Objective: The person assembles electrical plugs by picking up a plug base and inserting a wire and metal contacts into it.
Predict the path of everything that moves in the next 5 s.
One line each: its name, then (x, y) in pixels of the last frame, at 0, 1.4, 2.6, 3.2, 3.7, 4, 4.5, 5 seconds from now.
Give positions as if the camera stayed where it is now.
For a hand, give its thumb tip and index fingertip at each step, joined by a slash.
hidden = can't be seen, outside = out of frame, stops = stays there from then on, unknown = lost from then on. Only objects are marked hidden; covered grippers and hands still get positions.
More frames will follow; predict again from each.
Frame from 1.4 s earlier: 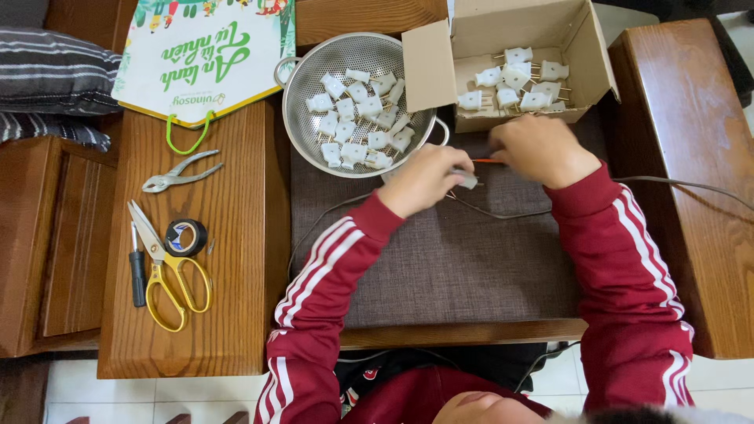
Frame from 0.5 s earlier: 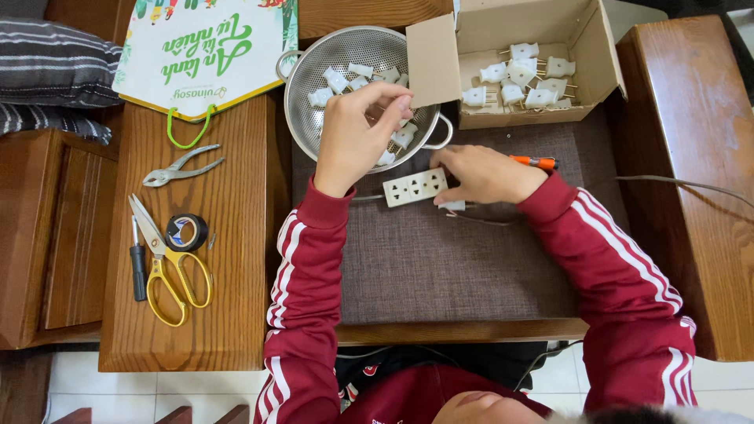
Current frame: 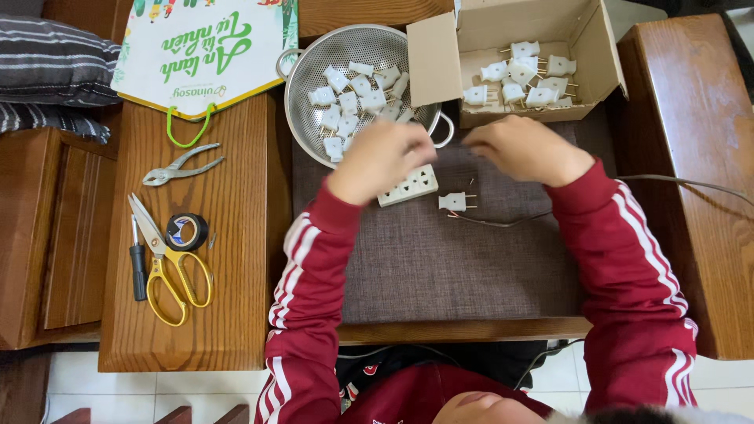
white plastic plug casing: (452, 201) (452, 201) (452, 201) (451, 184) (457, 136) (465, 139) (512, 135) (477, 189)
white power strip: (409, 186) (396, 162) (418, 188) (419, 179) stops
left hand: (430, 148)/(436, 151) (404, 149)/(417, 126) (412, 129)/(419, 123) (424, 134)/(435, 133) (455, 148)/(466, 125) (454, 145)/(471, 119) (429, 109)/(438, 96) (438, 119)/(452, 110)
right hand: (471, 149)/(469, 149) (478, 161)/(475, 160) (445, 193)/(445, 168) (463, 191)/(458, 179) (468, 121)/(474, 141) (466, 114)/(488, 154) (523, 108)/(518, 123) (517, 134)/(536, 138)

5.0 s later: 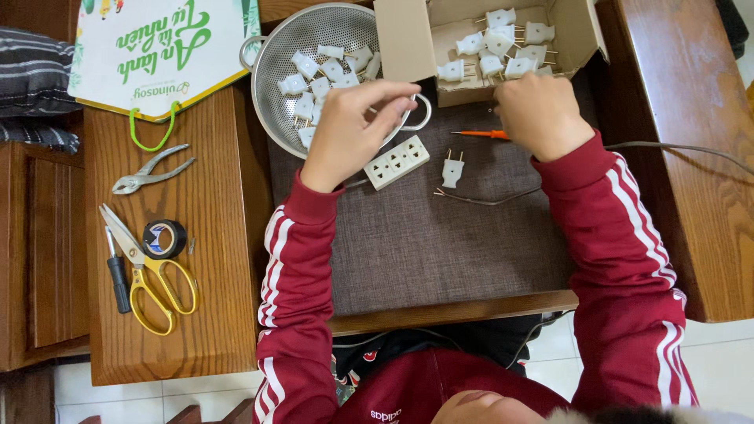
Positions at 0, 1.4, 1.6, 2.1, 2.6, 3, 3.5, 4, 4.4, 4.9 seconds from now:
white plastic plug casing: (452, 172) (448, 177) (441, 149) (434, 108) (428, 106) (428, 101) (427, 102) (431, 98) (424, 104) (423, 111)
left hand: (406, 101)/(420, 91) (433, 114)/(439, 110) (419, 93)/(427, 87) (437, 104)/(431, 56) (434, 95)/(431, 74) (429, 96)/(433, 74) (426, 89)/(422, 69) (431, 91)/(415, 54) (432, 94)/(429, 80) (429, 95)/(428, 103)
right hand: (495, 109)/(515, 112) (450, 173)/(451, 162) (453, 148)/(452, 134) (445, 94)/(439, 84) (429, 117)/(431, 87) (428, 114)/(430, 84) (430, 106)/(423, 78) (443, 92)/(439, 76) (436, 91)/(436, 76) (432, 89)/(439, 88)

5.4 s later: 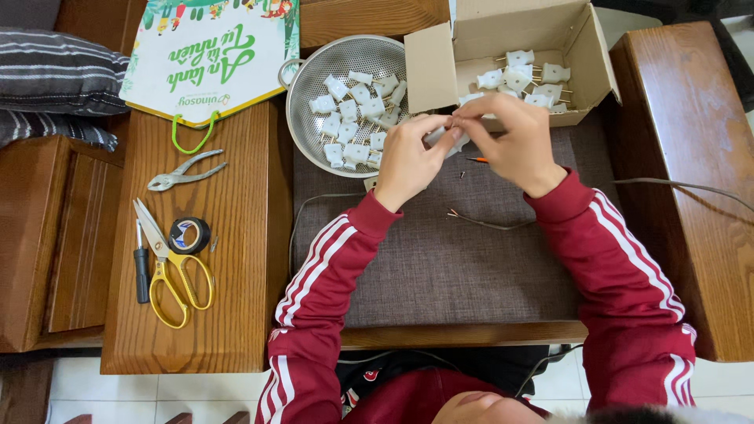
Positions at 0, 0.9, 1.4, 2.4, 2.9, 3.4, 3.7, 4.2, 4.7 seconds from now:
white plastic plug casing: (445, 138) (454, 174) (446, 185) stops
orange screwdriver: (482, 159) (482, 159) (482, 159) (487, 149) (465, 111) (463, 110) (463, 110) (465, 106) (472, 117)
brass plug pin: hidden (474, 95) (456, 109) (396, 78) (409, 96) (418, 98) (420, 98) (414, 93) (414, 93)
brass plug pin: hidden hidden (462, 108) (471, 190) stops
left hand: (458, 130)/(462, 124) (470, 180)/(464, 161) (459, 130)/(454, 105) (403, 91)/(408, 78) (418, 107)/(421, 93) (423, 107)/(427, 92) (423, 105)/(427, 92) (418, 101)/(420, 89) (420, 106)/(420, 92)
right hand: (459, 115)/(460, 115) (473, 97)/(481, 94) (461, 116)/(459, 104) (505, 155)/(505, 142) (476, 111)/(470, 97) (475, 111)/(470, 108) (474, 108)/(467, 103) (477, 108)/(467, 101) (493, 105)/(483, 110)

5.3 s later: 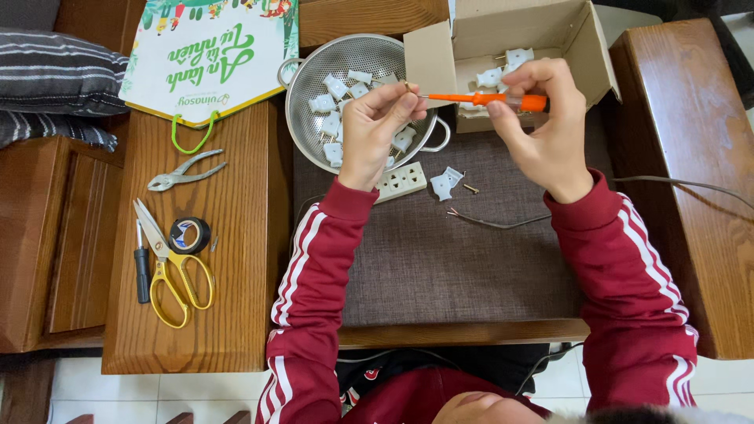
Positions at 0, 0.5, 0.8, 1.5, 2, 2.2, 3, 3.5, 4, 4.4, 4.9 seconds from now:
orange screwdriver: (487, 100) (480, 105) (480, 103) (479, 99) (482, 100) (484, 101) (493, 91) (490, 94) (494, 83) (494, 126) (506, 157)
brass plug pin: (409, 88) (401, 83) (402, 85) (399, 82) (402, 82) (402, 81) (401, 80) (402, 83) (393, 79) (429, 168) (461, 244)
left hand: (415, 99)/(417, 87) (408, 95)/(412, 83) (410, 96)/(411, 84) (405, 94)/(407, 83) (407, 94)/(411, 85) (409, 95)/(412, 87) (400, 89)/(393, 50) (397, 89)/(406, 69) (393, 88)/(396, 63) (454, 202)/(460, 200) (464, 232)/(466, 225)
right hand: (494, 99)/(512, 84) (500, 94)/(510, 73) (502, 97)/(508, 80) (489, 104)/(504, 82) (500, 97)/(508, 82) (499, 99)/(507, 87) (513, 91)/(518, 89) (509, 94)/(514, 94) (514, 82)/(510, 79) (510, 116)/(517, 137) (517, 163)/(514, 155)

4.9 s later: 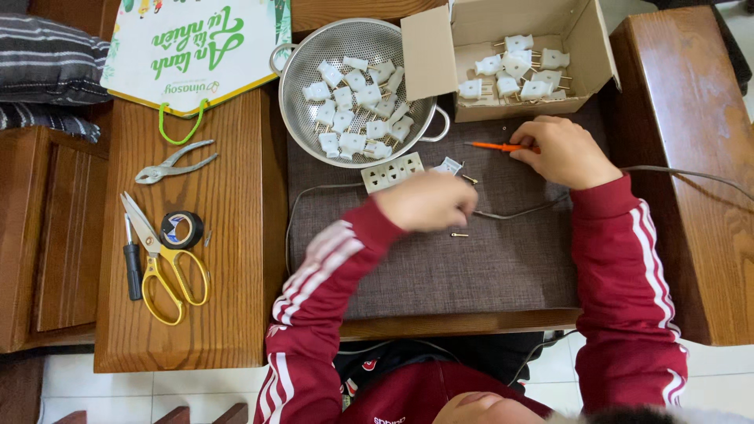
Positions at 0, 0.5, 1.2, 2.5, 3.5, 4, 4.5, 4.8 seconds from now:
orange screwdriver: (507, 147) (491, 137) (487, 134) (495, 133) (508, 139) (502, 139) (512, 137) (512, 137)
gray wire with stripped end: (502, 217) (502, 217) (502, 217) (502, 217) (502, 217) (502, 217) (463, 209) (516, 181)
left hand: (464, 224)/(466, 217) (397, 140)/(401, 118) (349, 105)/(352, 97) (389, 94)/(387, 99) (385, 103)/(388, 94) (440, 203)/(441, 205) (447, 191)/(441, 182) (431, 103)/(434, 109)
right hand: (517, 154)/(514, 145) (509, 152)/(513, 140) (504, 150)/(513, 140) (504, 149)/(512, 139) (505, 149)/(514, 140) (511, 142)/(518, 128) (468, 215)/(470, 208) (484, 161)/(479, 159)

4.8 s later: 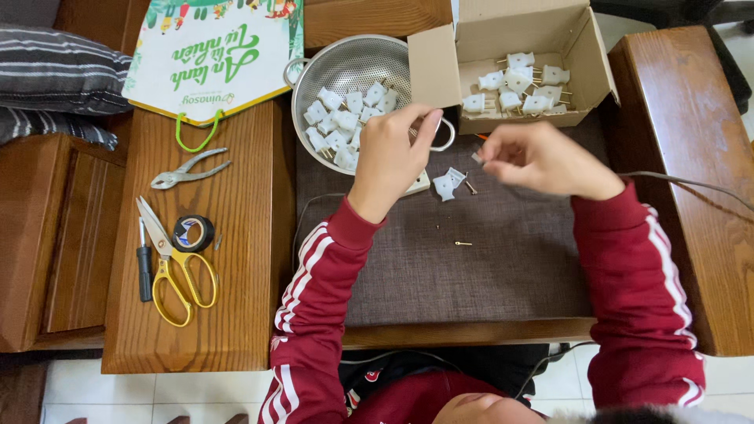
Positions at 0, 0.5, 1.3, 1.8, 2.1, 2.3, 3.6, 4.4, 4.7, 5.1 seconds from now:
gray wire with stripped end: (518, 188) (476, 165) (483, 180) (481, 180) (482, 172) (480, 176) stops
left hand: (437, 112)/(439, 118) (461, 116)/(460, 101) (464, 126)/(474, 121) (460, 126)/(469, 119) (467, 126)/(471, 116) (465, 127)/(471, 120) stops
right hand: (487, 169)/(482, 167) (459, 130)/(460, 122) (475, 124)/(474, 109) (478, 120)/(475, 120) (481, 119)/(477, 124) (475, 123)/(475, 120) (474, 125)/(479, 118) (484, 117)/(483, 126) (480, 118)/(477, 120) (478, 119)/(478, 121)

